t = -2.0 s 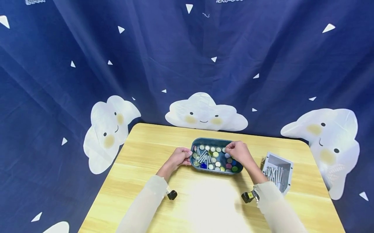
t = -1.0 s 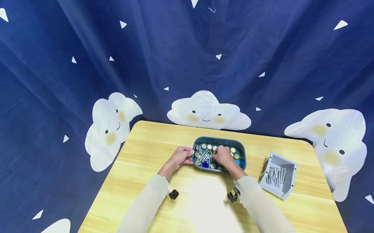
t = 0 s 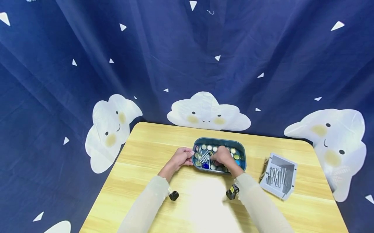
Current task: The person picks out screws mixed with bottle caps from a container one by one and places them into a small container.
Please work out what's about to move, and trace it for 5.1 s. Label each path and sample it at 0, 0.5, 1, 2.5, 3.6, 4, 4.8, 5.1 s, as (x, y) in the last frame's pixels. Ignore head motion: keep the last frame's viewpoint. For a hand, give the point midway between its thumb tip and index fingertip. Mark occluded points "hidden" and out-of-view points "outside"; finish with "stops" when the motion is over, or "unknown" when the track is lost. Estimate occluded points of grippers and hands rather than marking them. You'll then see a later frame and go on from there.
long silver screw: (211, 158) (213, 159) (219, 157) (262, 156) (270, 173) (271, 173) hidden hidden
right hand: (212, 161) (214, 161) (218, 160) (263, 160) (278, 176) (279, 174) (255, 150) (238, 149)

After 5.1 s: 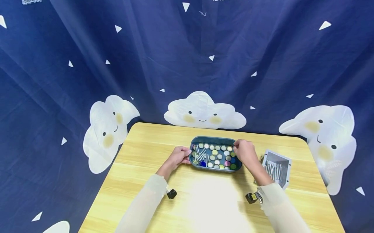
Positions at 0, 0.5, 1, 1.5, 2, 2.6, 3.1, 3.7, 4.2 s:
long silver screw: (207, 157) (207, 157) (207, 157) (208, 157) (208, 156) (208, 156) (214, 152) (232, 151) (259, 156)
right hand: (234, 147) (215, 152) (211, 158) (210, 158) (210, 155) (208, 158) (217, 156) (234, 151) (259, 153)

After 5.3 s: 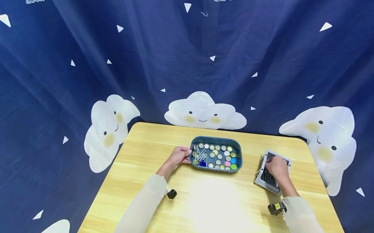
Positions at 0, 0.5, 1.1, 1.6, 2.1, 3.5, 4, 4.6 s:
right hand: (269, 167) (269, 167) (267, 153) (240, 146) (220, 151) (208, 161) (210, 158) (208, 156)

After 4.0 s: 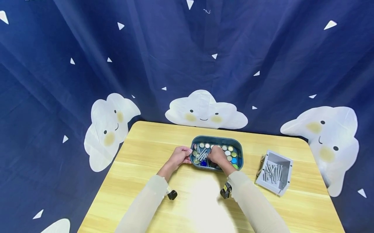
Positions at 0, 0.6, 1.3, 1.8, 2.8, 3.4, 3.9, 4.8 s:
long silver screw: (208, 160) (210, 159) (220, 152) (235, 151) (271, 161) (274, 165) (270, 168) (271, 169)
right hand: (211, 158) (209, 156) (218, 149) (234, 149) (272, 159) (276, 166) stops

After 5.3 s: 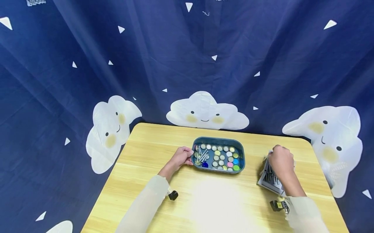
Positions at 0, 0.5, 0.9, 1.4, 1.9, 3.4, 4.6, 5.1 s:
long silver screw: (205, 158) (205, 158) (205, 158) (205, 158) (205, 158) (206, 158) (240, 155) (261, 157)
right hand: (275, 156) (251, 145) (231, 146) (216, 154) (209, 158) (208, 160) (240, 157) (261, 159)

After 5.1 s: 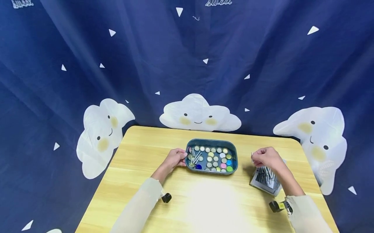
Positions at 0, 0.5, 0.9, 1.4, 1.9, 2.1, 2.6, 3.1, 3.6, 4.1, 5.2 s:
long silver screw: (252, 158) (262, 167) (261, 168) (262, 168) hidden hidden hidden hidden hidden hidden hidden
right hand: (253, 159) (266, 168) (267, 169) (269, 169) (262, 153) (253, 149) (228, 145) (208, 149) (199, 156) stops

